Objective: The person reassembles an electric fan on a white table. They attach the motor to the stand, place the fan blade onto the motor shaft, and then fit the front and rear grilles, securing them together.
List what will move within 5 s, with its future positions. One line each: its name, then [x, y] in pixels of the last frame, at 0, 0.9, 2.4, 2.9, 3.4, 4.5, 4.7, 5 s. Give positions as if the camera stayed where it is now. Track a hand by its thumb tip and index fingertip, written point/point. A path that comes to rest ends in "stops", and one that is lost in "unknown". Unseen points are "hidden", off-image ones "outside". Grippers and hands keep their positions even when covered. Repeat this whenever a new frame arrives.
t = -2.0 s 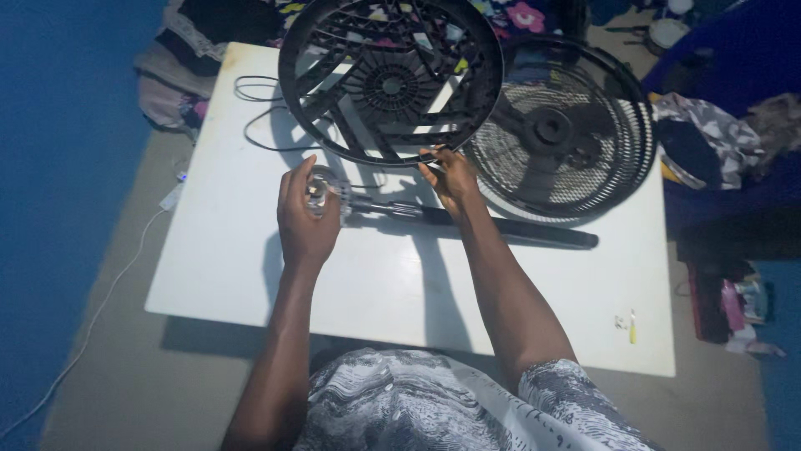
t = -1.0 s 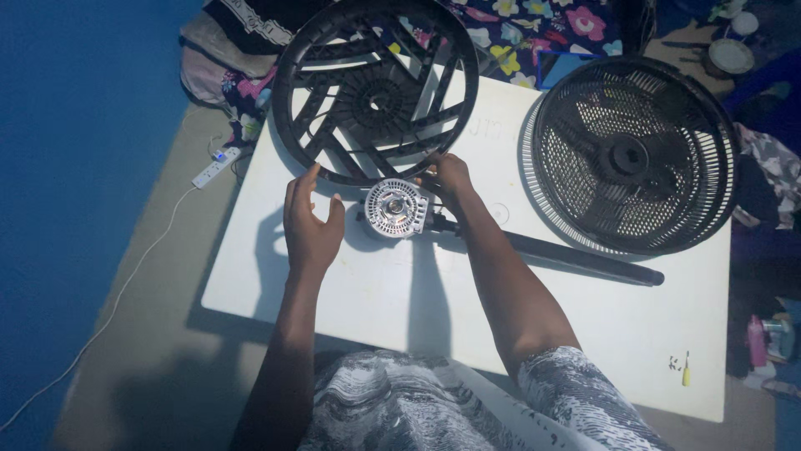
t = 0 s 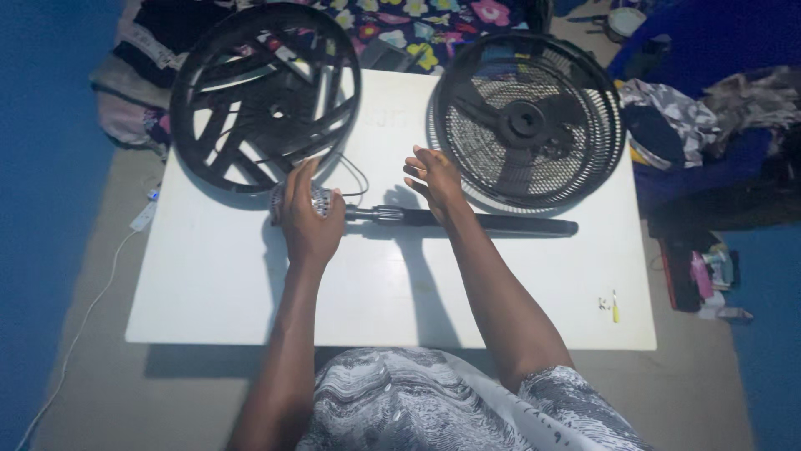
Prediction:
black plastic ring nut: [526, 120] [526, 120] [526, 120] [565, 127] [572, 129] [554, 149] [555, 148] [566, 149]
left hand: [336, 194]/[315, 158] [456, 216]/[444, 180] [515, 188]/[508, 151] [505, 188]/[495, 154] [507, 188]/[499, 154] [545, 147]/[530, 132] [534, 149]/[528, 127] [548, 146]/[538, 127]
right hand: [417, 150]/[417, 152] [535, 194]/[526, 192] [558, 148]/[561, 150] [552, 142]/[588, 118] [561, 139]/[581, 124] [546, 174]/[566, 154] [562, 165]/[582, 148] [569, 162]/[567, 160]

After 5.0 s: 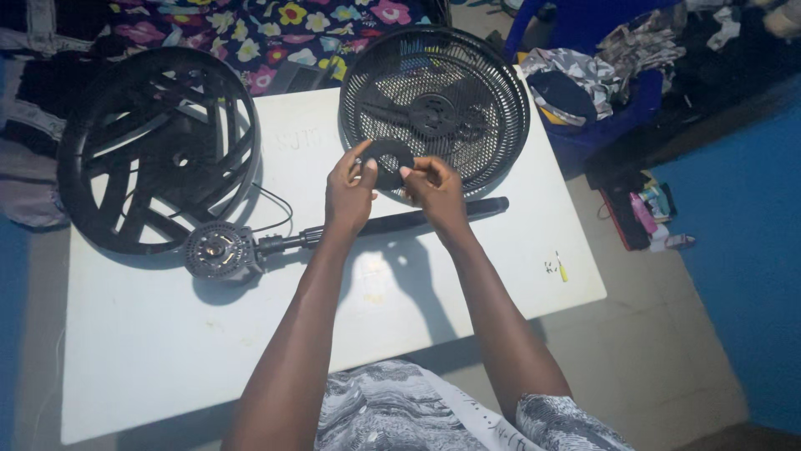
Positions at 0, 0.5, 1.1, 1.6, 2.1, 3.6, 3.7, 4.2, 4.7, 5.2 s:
black plastic ring nut: [387, 163] [386, 163] [320, 158] [203, 164] [192, 163] [184, 166] stops
left hand: [375, 161]/[366, 140] [371, 171]/[363, 141] [305, 169]/[279, 146] [175, 216]/[153, 197] [122, 254]/[99, 231] [162, 253]/[142, 230] [161, 251]/[143, 227] [194, 241]/[180, 216] [249, 239]/[245, 217] [327, 231]/[325, 209]
right hand: [404, 172]/[405, 168] [415, 174]/[417, 154] [344, 161]/[349, 155] [230, 163]/[239, 162] [212, 167]/[225, 168] [289, 195]/[288, 190] [299, 195]/[296, 192] [350, 209]/[348, 206] [388, 228]/[387, 226] [445, 224]/[443, 220]

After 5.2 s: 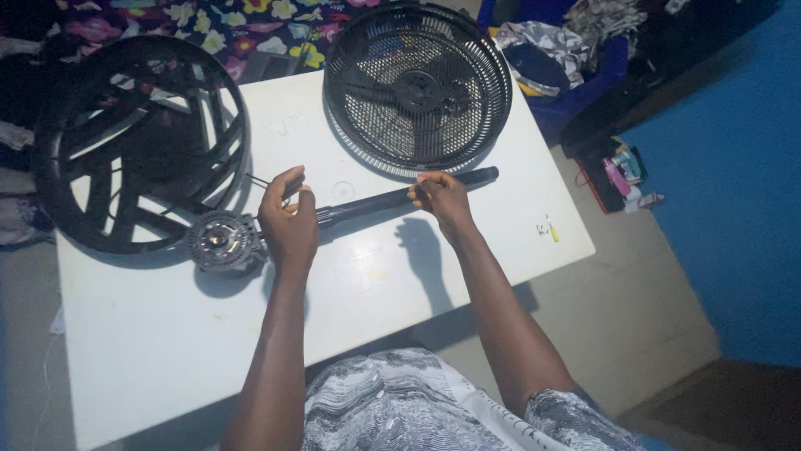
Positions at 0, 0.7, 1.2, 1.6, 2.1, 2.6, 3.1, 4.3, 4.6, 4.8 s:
fan motor with black pole: [348, 210] [348, 210] [354, 194] [347, 192] [342, 191] [349, 190] [347, 197] [396, 189] stops
black rear fan grille with hub plate: [418, 89] [418, 89] [418, 89] [418, 89] [418, 89] [418, 89] [418, 89] [419, 76] stops
left hand: [305, 190]/[301, 169] [205, 213]/[179, 196] [274, 236]/[199, 207] [271, 239]/[201, 207] [270, 243]/[203, 215] [279, 250]/[214, 225] [286, 250]/[206, 230] [330, 208]/[293, 173] [335, 209]/[300, 172] [335, 209]/[302, 172]
right hand: [423, 180]/[420, 177] [343, 181]/[343, 180] [308, 231]/[295, 201] [307, 215]/[299, 208] [307, 223]/[297, 214] [314, 229]/[303, 216] [333, 199]/[332, 177] [451, 141]/[443, 146] [454, 139]/[448, 144] [456, 132]/[449, 138]

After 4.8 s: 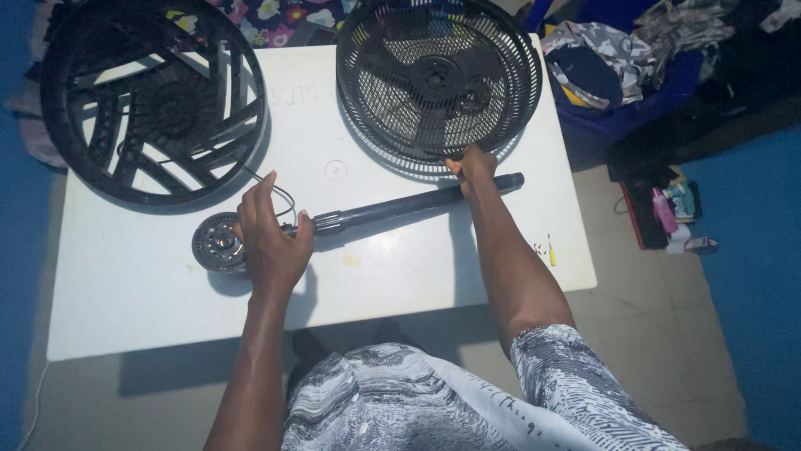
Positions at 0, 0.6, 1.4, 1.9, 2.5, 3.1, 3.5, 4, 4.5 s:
black rear fan grille with hub plate: [438, 75] [427, 56] [403, 51] [371, 47] [350, 71] [341, 97] [310, 125] [286, 150] [282, 176]
left hand: [304, 217]/[271, 173] [310, 215]/[281, 175] [355, 172]/[316, 144] [340, 159]/[330, 148] [324, 189]/[308, 177] [319, 213]/[295, 188] [292, 235]/[272, 219] [265, 257]/[250, 237] [258, 288]/[239, 253]
right hand: [468, 144]/[460, 148] [467, 148]/[464, 151] [466, 157]/[458, 163] [458, 158]/[451, 162] [461, 160]/[453, 153] [471, 161]/[458, 156] [443, 169]/[434, 162] [418, 191]/[413, 185] [417, 211]/[418, 201]

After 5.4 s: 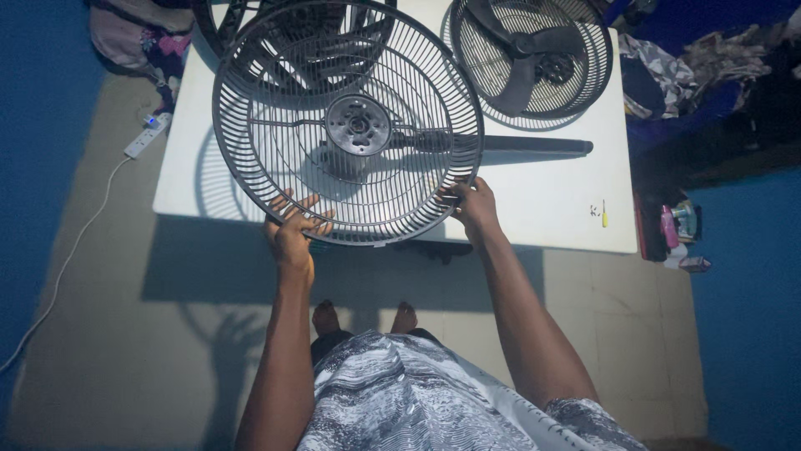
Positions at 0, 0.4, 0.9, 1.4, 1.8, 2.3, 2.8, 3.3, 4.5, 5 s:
black rear fan grille with hub plate: [354, 123] [344, 121] [351, 125] [348, 121] [333, 122] [336, 122] [343, 117] [343, 117] [346, 123] [347, 127]
left hand: [308, 221]/[290, 191] [294, 211]/[280, 190] [291, 203]/[283, 197] [263, 185]/[228, 163] [276, 136]/[263, 110] [337, 153]/[314, 95] [345, 162]/[313, 103] [339, 159]/[315, 114] stops
right hand: [454, 187]/[454, 180] [445, 184]/[443, 178] [381, 152]/[391, 130] [363, 147]/[375, 124] [361, 142]/[372, 120] [356, 148]/[372, 119] [349, 143]/[362, 118] [347, 137]/[360, 117] [397, 127]/[405, 107] [454, 126]/[478, 102]

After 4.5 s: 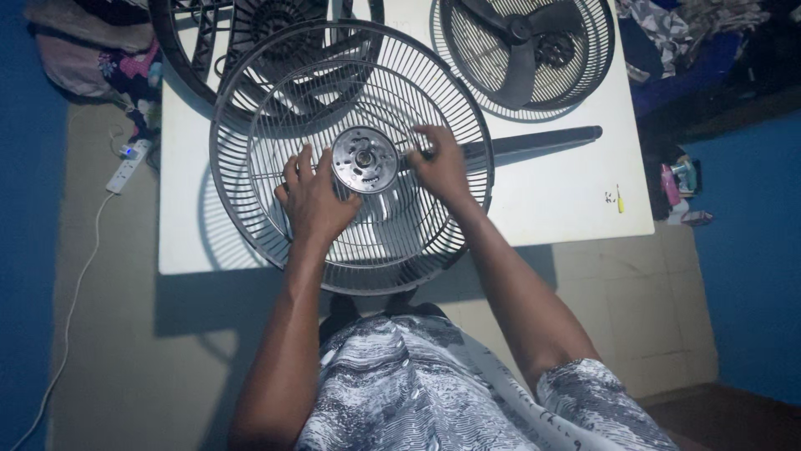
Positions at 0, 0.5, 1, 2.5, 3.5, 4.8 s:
left hand: [357, 204]/[324, 151] [357, 200]/[325, 152] [356, 201]/[326, 151] [373, 199]/[339, 142] [378, 200]/[343, 143] [374, 193]/[334, 142]
right hand: [411, 154]/[416, 132] [467, 141]/[489, 112] [476, 141]/[481, 120] [379, 186]/[397, 145] stops

